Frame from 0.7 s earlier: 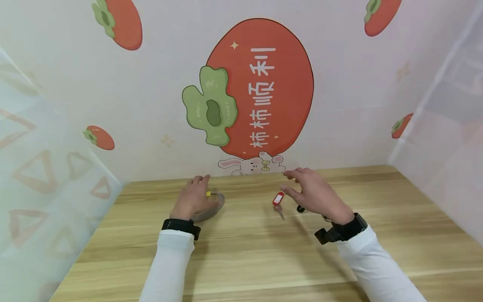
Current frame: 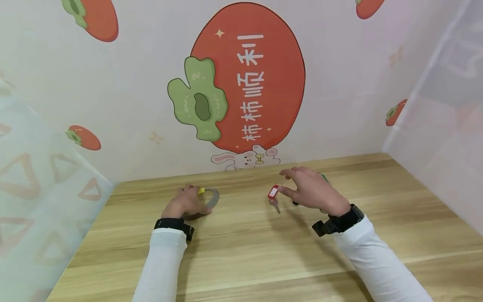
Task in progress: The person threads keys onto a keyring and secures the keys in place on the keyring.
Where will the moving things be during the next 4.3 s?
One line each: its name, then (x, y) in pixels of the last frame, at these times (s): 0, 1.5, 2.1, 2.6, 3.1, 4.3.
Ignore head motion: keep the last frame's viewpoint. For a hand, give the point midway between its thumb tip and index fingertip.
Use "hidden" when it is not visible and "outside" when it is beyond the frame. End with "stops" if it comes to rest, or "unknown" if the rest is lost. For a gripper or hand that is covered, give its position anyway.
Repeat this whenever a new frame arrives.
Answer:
perforated metal keyring plate with yellow handle: (204, 200) (204, 201) (211, 196) (225, 182) (240, 186) (253, 192)
left hand: (201, 200) (203, 210) (207, 201) (223, 185) (237, 187) (248, 193)
right hand: (277, 184) (275, 189) (275, 189) (282, 186) (271, 186) (261, 193)

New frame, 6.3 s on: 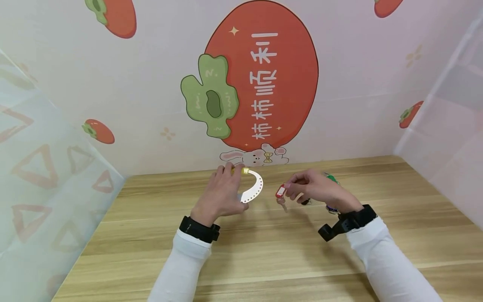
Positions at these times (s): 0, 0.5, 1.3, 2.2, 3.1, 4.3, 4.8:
key with blue tag: (340, 208) (340, 208) (340, 208) (340, 208) (335, 210) (334, 202) (310, 196)
right hand: (283, 190) (294, 186) (316, 186) (331, 196) (346, 210) (334, 187) (315, 179)

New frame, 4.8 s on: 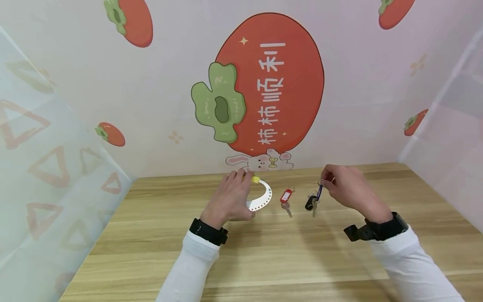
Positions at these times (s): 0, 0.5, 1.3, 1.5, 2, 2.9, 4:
key with blue tag: (317, 198) (304, 197) (302, 196) (299, 197) (300, 198) (290, 202) (283, 205)
right hand: (320, 184) (305, 183) (299, 182) (299, 183) (297, 182) (285, 188) (281, 190)

